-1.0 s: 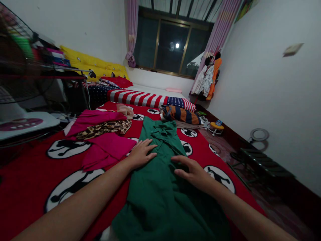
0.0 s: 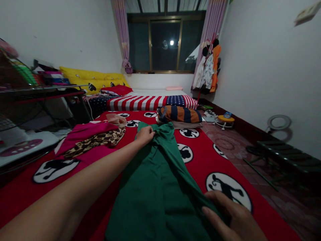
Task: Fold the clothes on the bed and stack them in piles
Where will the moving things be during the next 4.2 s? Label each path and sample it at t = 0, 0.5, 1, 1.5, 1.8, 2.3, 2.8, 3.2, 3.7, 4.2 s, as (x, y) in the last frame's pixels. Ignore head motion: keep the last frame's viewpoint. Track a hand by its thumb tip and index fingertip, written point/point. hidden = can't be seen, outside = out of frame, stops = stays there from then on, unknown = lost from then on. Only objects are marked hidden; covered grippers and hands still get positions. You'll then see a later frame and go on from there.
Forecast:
green T-shirt with yellow print: (160, 177) (151, 177) (152, 163) (154, 160) (153, 164) (155, 187) (155, 187) (152, 188) (144, 204) (154, 163)
left hand: (154, 132)/(153, 133) (149, 130)/(147, 132) (155, 138)/(151, 140) (148, 136)/(146, 132) (151, 137)/(153, 132) (152, 147)/(152, 137) (130, 172)/(140, 163) (109, 232)/(140, 200) outside (136, 164)/(141, 158)
right hand: (205, 205)/(202, 198) (161, 215)/(158, 213) (165, 125)/(165, 121) (163, 125)/(163, 123) (158, 129)/(159, 124) (162, 150)/(161, 142) (175, 174)/(167, 161) (166, 204)/(157, 188) outside (163, 158)/(164, 155)

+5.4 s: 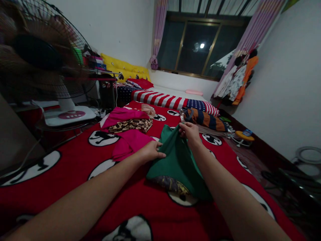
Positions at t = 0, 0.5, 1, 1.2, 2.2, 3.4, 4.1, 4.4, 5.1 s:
green T-shirt with yellow print: (177, 164) (180, 161) (183, 162) (183, 162) (183, 158) (185, 156) stops
left hand: (168, 159)/(167, 150) (167, 147)/(162, 137) (170, 150)/(172, 140) (171, 150)/(172, 138) (169, 149)/(168, 137) (175, 136)/(177, 128) (186, 149)/(182, 138) (183, 146)/(182, 139) (177, 142)/(175, 132)
right hand: (177, 124)/(178, 128) (206, 139)/(205, 140) (204, 141)/(203, 141) (202, 143)/(203, 139) (200, 152)/(197, 146) (196, 142)/(200, 132) (187, 148)/(188, 140) (187, 148)/(187, 141) (183, 150)/(185, 138)

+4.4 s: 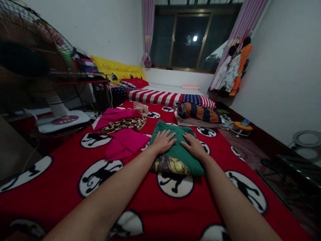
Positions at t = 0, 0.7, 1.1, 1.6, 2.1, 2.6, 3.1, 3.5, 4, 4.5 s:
left hand: (176, 140)/(175, 133) (170, 136)/(168, 127) (176, 143)/(175, 131) (184, 150)/(178, 137) (185, 153)/(181, 138) (185, 153)/(181, 140) unknown
right hand: (181, 142)/(181, 135) (176, 144)/(178, 133) (182, 141)/(185, 132) (187, 139)/(187, 132) (189, 137)/(193, 130) (187, 139)/(186, 138) (186, 151)/(191, 156) (195, 174)/(192, 169) (187, 159)/(190, 162) (181, 139)/(180, 133)

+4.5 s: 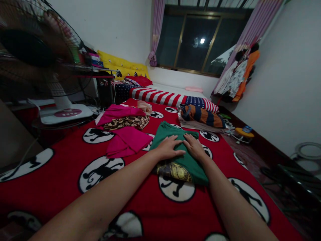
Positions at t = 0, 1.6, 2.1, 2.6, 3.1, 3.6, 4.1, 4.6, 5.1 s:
green T-shirt with yellow print: (178, 153) (173, 148) (176, 129) (185, 122) (194, 144) (192, 145) (189, 144) (190, 144) (177, 150)
left hand: (185, 152)/(182, 141) (156, 119)/(159, 123) (151, 117)/(156, 121) unknown
right hand: (184, 142)/(182, 136) (171, 180)/(165, 164) (179, 123)/(176, 122) (212, 105)/(204, 108) (214, 135)/(213, 133) (195, 145)/(195, 139) (213, 145)/(213, 141) (211, 148)/(215, 141) (203, 146)/(207, 141)

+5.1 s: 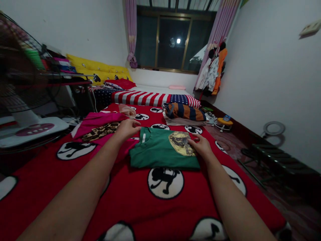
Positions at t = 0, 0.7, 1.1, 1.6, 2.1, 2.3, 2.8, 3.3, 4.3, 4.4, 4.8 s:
left hand: (142, 130)/(143, 128) (166, 140)/(166, 132) (170, 145)/(171, 135) (166, 142)/(167, 132) (165, 144)/(167, 137) (165, 144)/(167, 133) (165, 144)/(167, 131) (166, 144)/(166, 137) (165, 144)/(167, 134) (166, 144)/(166, 137) (165, 144)/(167, 132)
right hand: (188, 140)/(192, 135) (177, 140)/(178, 133) (171, 142)/(173, 133) (169, 143)/(169, 133) (167, 146)/(167, 137) (168, 146)/(168, 134) (168, 146)/(168, 131) (167, 146)/(166, 137) (167, 146)/(167, 134) (167, 146)/(167, 137) (167, 146)/(168, 134)

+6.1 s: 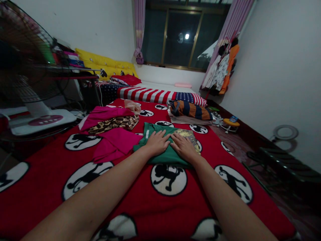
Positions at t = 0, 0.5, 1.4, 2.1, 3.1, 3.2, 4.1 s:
green T-shirt with yellow print: (168, 145) (168, 145) (169, 150) (193, 110) stops
left hand: (170, 142)/(171, 134) (162, 135)/(158, 127) (154, 140)/(154, 126) (171, 107)/(169, 101) (162, 149)/(164, 143) (162, 149)/(164, 142) (143, 128)/(147, 124)
right hand: (171, 144)/(171, 134) (187, 139)/(194, 136) (193, 137)/(196, 128) (214, 105)/(219, 102) (167, 148)/(164, 143) stops

